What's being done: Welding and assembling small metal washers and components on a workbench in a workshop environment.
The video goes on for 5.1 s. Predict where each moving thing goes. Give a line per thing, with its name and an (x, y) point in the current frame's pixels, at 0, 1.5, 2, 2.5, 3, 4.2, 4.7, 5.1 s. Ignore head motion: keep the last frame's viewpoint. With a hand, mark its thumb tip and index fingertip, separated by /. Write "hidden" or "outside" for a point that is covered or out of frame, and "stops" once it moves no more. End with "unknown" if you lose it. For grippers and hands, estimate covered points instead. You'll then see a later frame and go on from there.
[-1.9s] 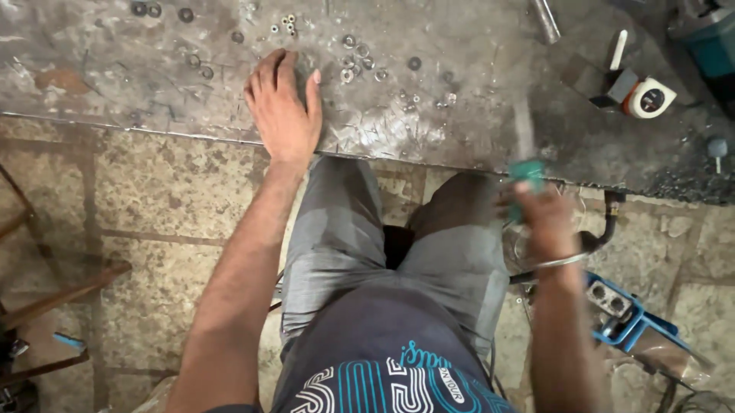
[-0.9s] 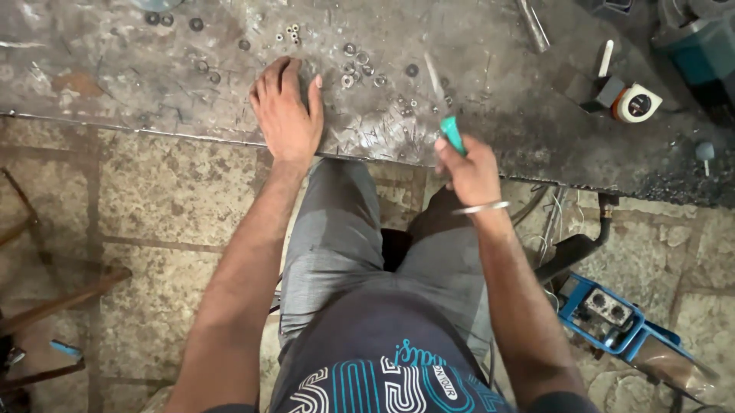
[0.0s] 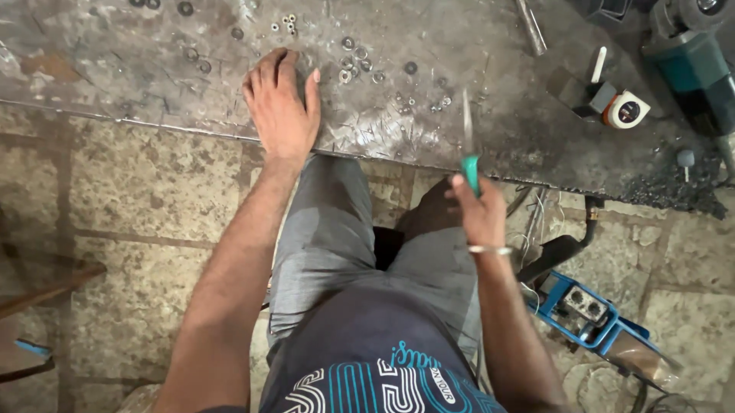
green-handled needle-nose pliers: (470, 159) (460, 168) (460, 164) (475, 161) (470, 150) (462, 169) (467, 159) (471, 130)
small welded washer-and-nut piece: (446, 100) (446, 100) (446, 100) (446, 100) (446, 100) (446, 100) (446, 100) (459, 86)
right hand: (457, 178)/(455, 179) (455, 187)/(447, 183) (451, 181)/(447, 183) (468, 181)/(474, 187) (460, 169)/(463, 171) (456, 184)/(451, 187) (460, 173)/(464, 181) (462, 143)/(461, 145)

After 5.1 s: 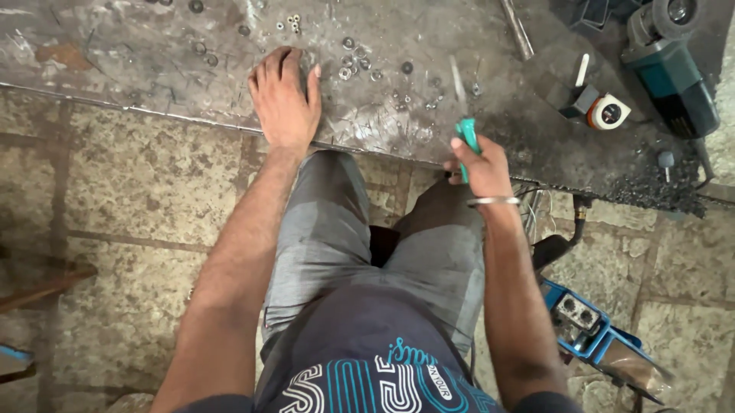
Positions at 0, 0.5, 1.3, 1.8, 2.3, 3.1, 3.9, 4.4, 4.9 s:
green-handled needle-nose pliers: (465, 124) (477, 122) (529, 114) (523, 105) stops
small welded washer-and-nut piece: (453, 87) (471, 72) hidden hidden hidden hidden hidden hidden hidden
shiny metal washer: hidden hidden hidden hidden (393, 137) (305, 97) (317, 98) (426, 94) (421, 94)
left hand: (316, 69)/(295, 49) (313, 68)/(293, 48) (303, 73)/(287, 53) (321, 71)/(308, 60) (384, 136)/(387, 137) (315, 111)/(302, 88) (324, 116)/(312, 94) (430, 105)/(422, 85) (424, 103)/(417, 83)
right hand: (453, 143)/(452, 146) (480, 137)/(462, 139) (514, 135)/(540, 129) (487, 193)/(506, 184) (430, 177)/(433, 164) (327, 64)/(327, 53) (368, 121)/(364, 109) (439, 233)/(436, 227) (438, 185)/(437, 175)

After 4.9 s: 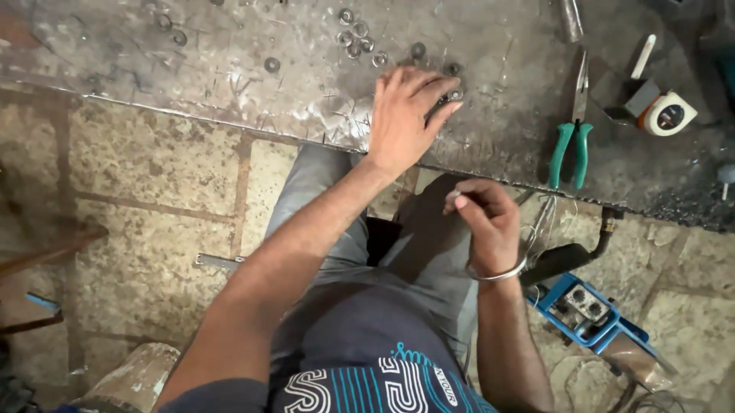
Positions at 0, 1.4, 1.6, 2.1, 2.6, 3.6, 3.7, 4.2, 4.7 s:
small silver nut: (455, 195) (486, 118) (474, 105) (476, 96) (456, 91) stops
right hand: (459, 201)/(459, 189) (490, 123)/(497, 111) (478, 110)/(484, 97) (476, 104)/(482, 90) (458, 91)/(468, 84) (459, 93)/(465, 89) (458, 94)/(466, 88) (461, 93)/(466, 88) (465, 93)/(472, 86)

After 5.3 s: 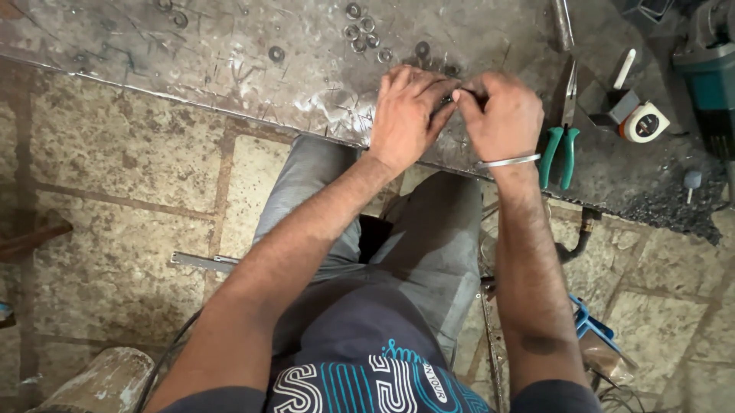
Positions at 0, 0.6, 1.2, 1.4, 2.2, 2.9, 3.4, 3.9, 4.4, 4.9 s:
right hand: (458, 92)/(470, 92) (454, 90)/(475, 89) (456, 91)/(482, 95) (472, 93)/(478, 80) (479, 105)/(475, 97) (457, 90)/(474, 88) (457, 94)/(472, 92) (479, 104)/(473, 82) (478, 99)/(476, 91) (459, 88)/(476, 86)

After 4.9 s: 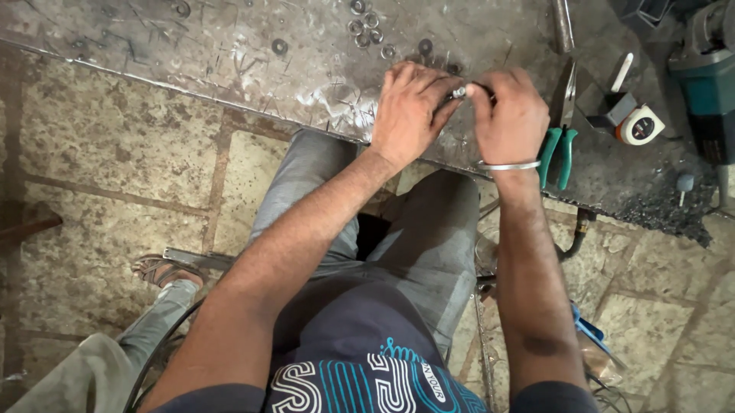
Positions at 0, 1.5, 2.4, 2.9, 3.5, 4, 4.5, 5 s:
MIG welding torch: (570, 254) (570, 254) (570, 254) (570, 254) (570, 254) (573, 267) (566, 249) (485, 188)
left hand: (458, 103)/(456, 77) (457, 104)/(457, 79) (454, 104)/(453, 73) (452, 102)/(449, 77) (452, 120)/(448, 86) (458, 210)/(456, 185) (467, 205)/(455, 182) (472, 213)/(445, 168)
right hand: (466, 86)/(482, 85) (462, 90)/(472, 87) (475, 88)/(484, 83) (459, 91)/(472, 84) (556, 177)/(583, 175) (554, 262)/(540, 257) (547, 286)/(546, 251) (486, 232)/(483, 227)

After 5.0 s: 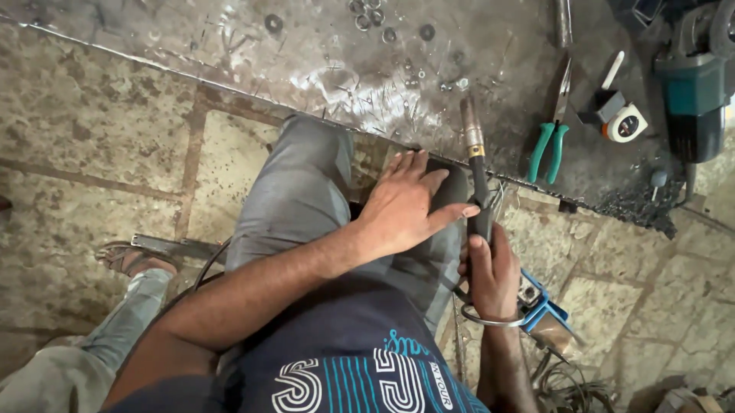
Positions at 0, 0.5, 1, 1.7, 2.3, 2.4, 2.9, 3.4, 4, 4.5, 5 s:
green-handled needle-nose pliers: (556, 124) (556, 124) (556, 124) (556, 124) (556, 124) (556, 124) (556, 124) (556, 124) (556, 124) (572, 136) (449, 156)
MIG welding torch: (481, 193) (481, 184) (480, 180) (489, 183) (518, 204) (523, 212) (575, 258) (649, 280) (706, 345) stops
left hand: (467, 217)/(439, 169) (469, 208)/(442, 169) (470, 206)/(443, 167) (473, 206)/(445, 165) (477, 217)/(445, 168) (476, 215)/(447, 169) (469, 219)/(446, 179) (466, 217)/(449, 183) (449, 208)/(433, 176) outside outside
right hand: (477, 236)/(473, 229) (479, 229)/(476, 222) (478, 226)/(475, 221) (482, 229)/(478, 223) (491, 241)/(484, 235) (492, 246)/(485, 236) (517, 267)/(507, 255) (549, 266)/(525, 263) (567, 209)/(594, 206) (559, 155)/(575, 155) (432, 174)/(419, 165)

